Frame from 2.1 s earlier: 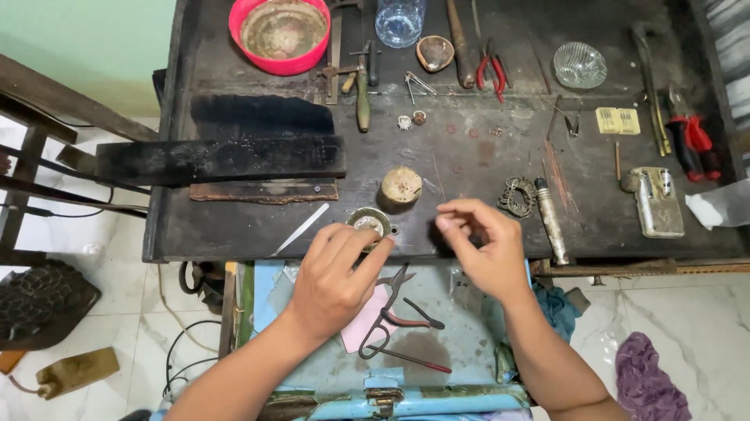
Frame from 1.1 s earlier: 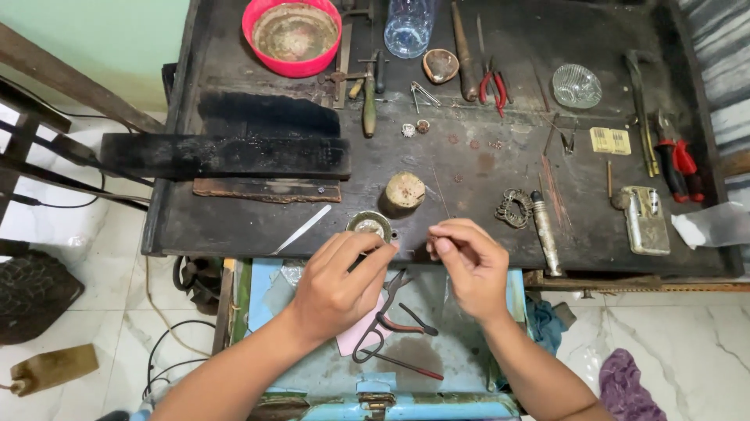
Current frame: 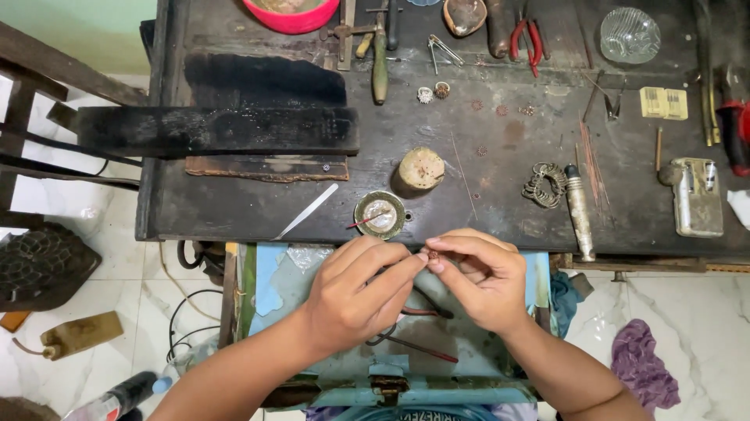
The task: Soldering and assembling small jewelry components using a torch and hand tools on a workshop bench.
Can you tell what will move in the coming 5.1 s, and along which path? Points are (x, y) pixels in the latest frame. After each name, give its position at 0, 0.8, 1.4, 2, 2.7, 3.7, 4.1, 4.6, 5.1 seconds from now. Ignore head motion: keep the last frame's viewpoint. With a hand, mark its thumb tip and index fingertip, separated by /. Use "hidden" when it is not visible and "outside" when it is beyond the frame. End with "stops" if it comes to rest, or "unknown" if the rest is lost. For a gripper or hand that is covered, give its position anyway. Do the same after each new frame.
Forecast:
small pliers with worn red-black handles: (420, 309) (420, 309) (420, 309) (420, 309) (420, 309) (420, 309) (446, 314) (469, 297) (463, 285)
thin copper wire: hidden hidden hidden hidden hidden (427, 233) (446, 230) (454, 235) (410, 245)
tiny ring-shaped jewelry setting: (425, 253) (430, 253) (428, 253) (426, 251) (426, 253) (450, 234) (494, 240) (514, 253) (480, 264)
left hand: (409, 266)/(420, 257) (408, 260)/(426, 260) (407, 258)/(425, 259) (405, 253)/(421, 258) (404, 254)/(422, 258) (428, 292)/(441, 283) (436, 312)/(437, 313) (470, 313)/(489, 296) (458, 307)/(461, 266)
right hand: (430, 261)/(430, 247) (431, 261)/(435, 248) (430, 263)/(433, 252) (432, 259)/(434, 250) (432, 260)/(434, 250) (460, 236)/(458, 231) (500, 242)/(502, 236) (522, 258)/(523, 253) (489, 268)/(491, 263)

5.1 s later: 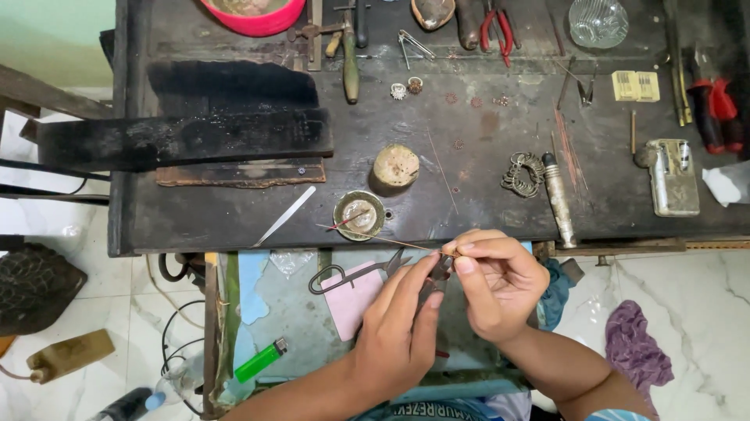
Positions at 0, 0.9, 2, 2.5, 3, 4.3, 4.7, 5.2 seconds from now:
small pliers with worn red-black handles: (436, 276) (421, 274) (425, 278) (425, 278) (430, 294) stops
thin copper wire: (384, 240) (386, 236) (376, 240) (373, 241) (385, 268) stops
tiny ring-shaped jewelry setting: (455, 254) (444, 250) (443, 256) (441, 258) (445, 279) stops
left hand: (432, 298)/(434, 257) (426, 291)/(423, 251) (426, 296)/(425, 254) (428, 295)/(427, 254) (431, 307)/(429, 271) stops
right hand: (464, 257)/(465, 252) (454, 256)/(456, 251) (450, 261)/(451, 256) (450, 263)/(450, 259) (450, 283)/(453, 278) stops

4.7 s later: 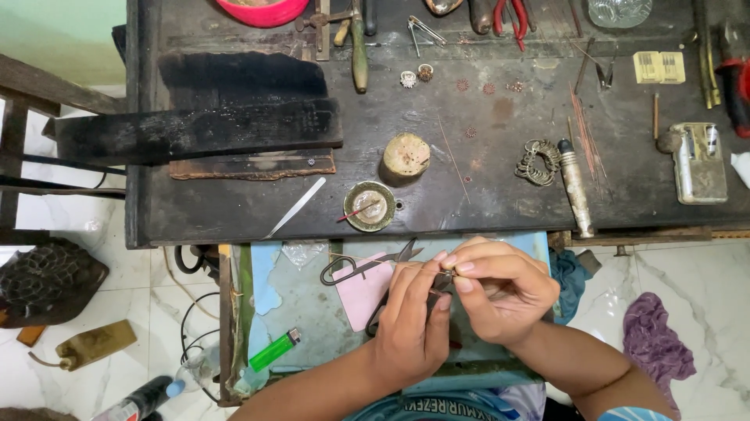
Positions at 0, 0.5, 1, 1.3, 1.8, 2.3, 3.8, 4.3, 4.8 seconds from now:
small pliers with worn red-black handles: (439, 288) (438, 288) (438, 286) (433, 283) (418, 287) (382, 272) (344, 254) (340, 248) (334, 255)
thin copper wire: (393, 261) (392, 260) (391, 259) (388, 257) (368, 245) (332, 227) (290, 217) (286, 211) (277, 219)
tiny ring-shaped jewelry setting: (454, 272) (453, 271) (452, 269) (447, 266) (440, 241) (420, 210) (416, 215) stops
left hand: (443, 300)/(439, 264) (442, 301)/(439, 264) (442, 299)/(437, 261) (442, 289)/(434, 249) (432, 280)/(415, 243) (401, 261)/(399, 252) (367, 242)/(363, 249) (362, 239)/(358, 243) (359, 247)/(353, 254)
right hand: (460, 276)/(462, 273) (460, 275)/(463, 271) (459, 274)/(463, 269) (455, 269)/(456, 265) (448, 261)/(448, 235) (421, 219)/(420, 212) unknown

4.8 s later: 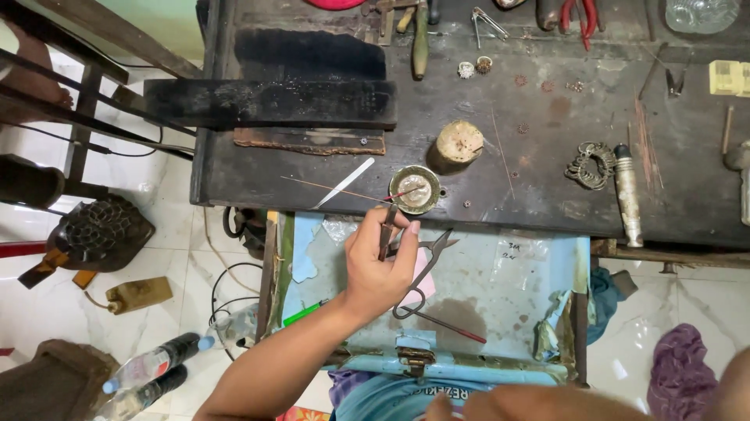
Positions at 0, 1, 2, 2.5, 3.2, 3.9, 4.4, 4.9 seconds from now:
small pliers with worn red-black handles: (388, 232) (437, 286) (435, 309) (431, 314) (432, 292) (424, 299) (421, 301) (431, 276)
thin copper wire: (340, 191) (372, 261) (421, 241) (427, 243) (461, 226) (450, 230) (449, 233) (475, 206)
left hand: (412, 226)/(406, 232) (454, 278)/(448, 275) (454, 312)/(441, 306) (448, 318)/(437, 309) (440, 308)/(449, 289) (430, 312)/(445, 296) (432, 310)/(431, 309) (440, 290)/(449, 278)

